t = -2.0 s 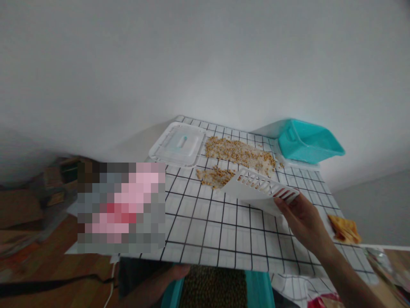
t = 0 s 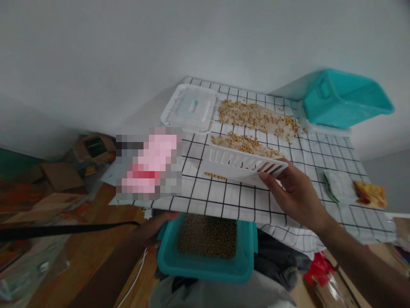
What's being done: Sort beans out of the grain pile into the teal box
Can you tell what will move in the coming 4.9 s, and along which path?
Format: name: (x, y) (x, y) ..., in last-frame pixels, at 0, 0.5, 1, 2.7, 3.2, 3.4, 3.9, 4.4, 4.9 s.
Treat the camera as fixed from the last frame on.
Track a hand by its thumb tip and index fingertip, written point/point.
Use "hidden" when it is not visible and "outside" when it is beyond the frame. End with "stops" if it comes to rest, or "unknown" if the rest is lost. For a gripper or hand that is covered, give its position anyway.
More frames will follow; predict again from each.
white slotted plastic scraper: (243, 166) (245, 204) (244, 201) (275, 120) (259, 123) (257, 124) (264, 127) (293, 148) (357, 151)
teal box with beans: hidden (210, 244) (210, 242) (212, 235) (213, 236) (215, 239) (217, 243) (237, 251) (240, 251)
right hand: (263, 177)/(260, 171) (264, 214)/(259, 204) (267, 213)/(260, 204) (296, 123)/(290, 113) (279, 123)/(272, 117) (277, 125)/(271, 119) (287, 132)/(278, 120) (319, 158)/(314, 147) (377, 168)/(377, 158)

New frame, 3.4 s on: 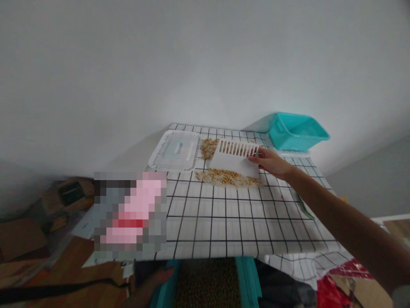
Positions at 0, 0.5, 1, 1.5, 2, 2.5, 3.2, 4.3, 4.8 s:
white slotted plastic scraper: (234, 158) (238, 163) (264, 177) (311, 174) (303, 194) (294, 199) (280, 205) (237, 189) (256, 255)
teal box with beans: (208, 287) (212, 293) (233, 297) (237, 297) (238, 298) (233, 297) (236, 296) (228, 293) (228, 294)
left hand: (178, 267)/(179, 266) (182, 267)/(185, 268) (205, 265)/(208, 265) (207, 262)/(212, 259) (207, 263)/(214, 261) (203, 264)/(207, 264) (204, 262)/(212, 263) (198, 259)/(205, 262) (198, 259)/(202, 262)
right hand: (250, 158)/(245, 153) (255, 166)/(248, 156) (283, 184)/(279, 175) (327, 186)/(326, 178) (322, 208)/(321, 202) unknown

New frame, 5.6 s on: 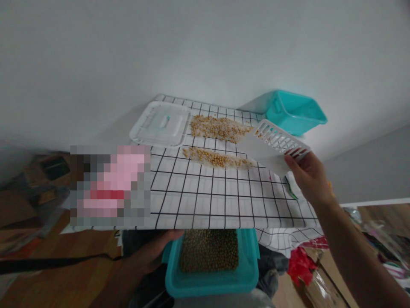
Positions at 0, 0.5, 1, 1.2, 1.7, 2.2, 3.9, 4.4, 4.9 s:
white slotted plastic scraper: (272, 146) (244, 144) (241, 148) (241, 151) (237, 165) (241, 167) (252, 195) (248, 221) (232, 217)
right hand: (287, 158)/(288, 150) (260, 150)/(259, 139) (258, 156)/(255, 144) (258, 159)/(255, 148) (257, 169)/(254, 162) (261, 172)/(258, 166) (271, 206)/(268, 199) (273, 230)/(269, 221) (254, 222)/(246, 214)

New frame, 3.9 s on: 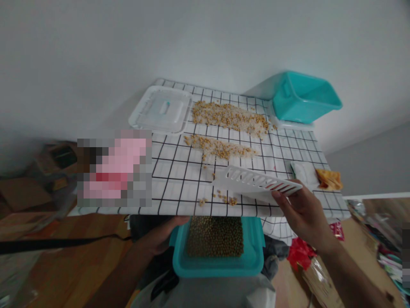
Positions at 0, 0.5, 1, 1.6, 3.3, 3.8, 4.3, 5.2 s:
white slotted plastic scraper: (255, 184) (250, 209) (233, 205) (249, 161) (232, 140) (232, 145) (238, 155) (247, 169)
right hand: (275, 195)/(272, 188) (275, 218)/(272, 209) (256, 209)/(249, 202) (265, 169)/(264, 163) (253, 141)/(249, 139) (254, 149)/(251, 144) (258, 161)/(255, 156) (265, 176)/(263, 171)

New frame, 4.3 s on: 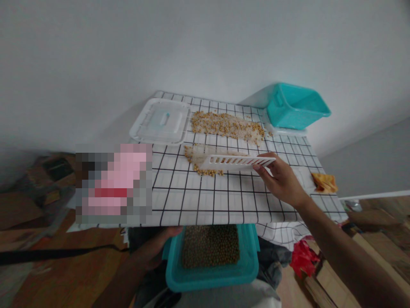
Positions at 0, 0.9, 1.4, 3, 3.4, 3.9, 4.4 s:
white slotted plastic scraper: (237, 163) (247, 176) (252, 189) (217, 230) (257, 181) (245, 206) (238, 177)
teal box with beans: (211, 255) (213, 255) (209, 257) (203, 253) (203, 254) (209, 253) (210, 253)
left hand: (186, 228)/(187, 234) (186, 227)/(190, 230) (181, 231)/(187, 235) (174, 231)/(180, 230) (174, 229)/(181, 227) (180, 227)/(186, 226) (181, 227)/(188, 225)
right hand: (256, 168)/(254, 163) (264, 182)/(261, 177) (272, 201)/(273, 194) (242, 244)/(234, 233) (273, 194)/(273, 187) (266, 218)/(263, 209) (257, 188)/(256, 181)

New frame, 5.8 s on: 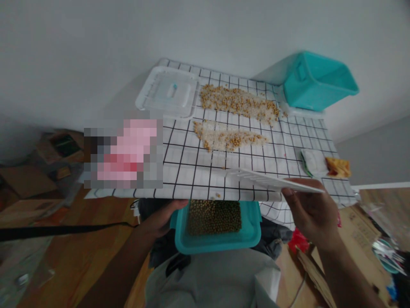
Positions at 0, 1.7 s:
white slotted plastic scraper: (272, 181) (241, 164)
right hand: (284, 192)/(285, 184) (262, 174)/(261, 166)

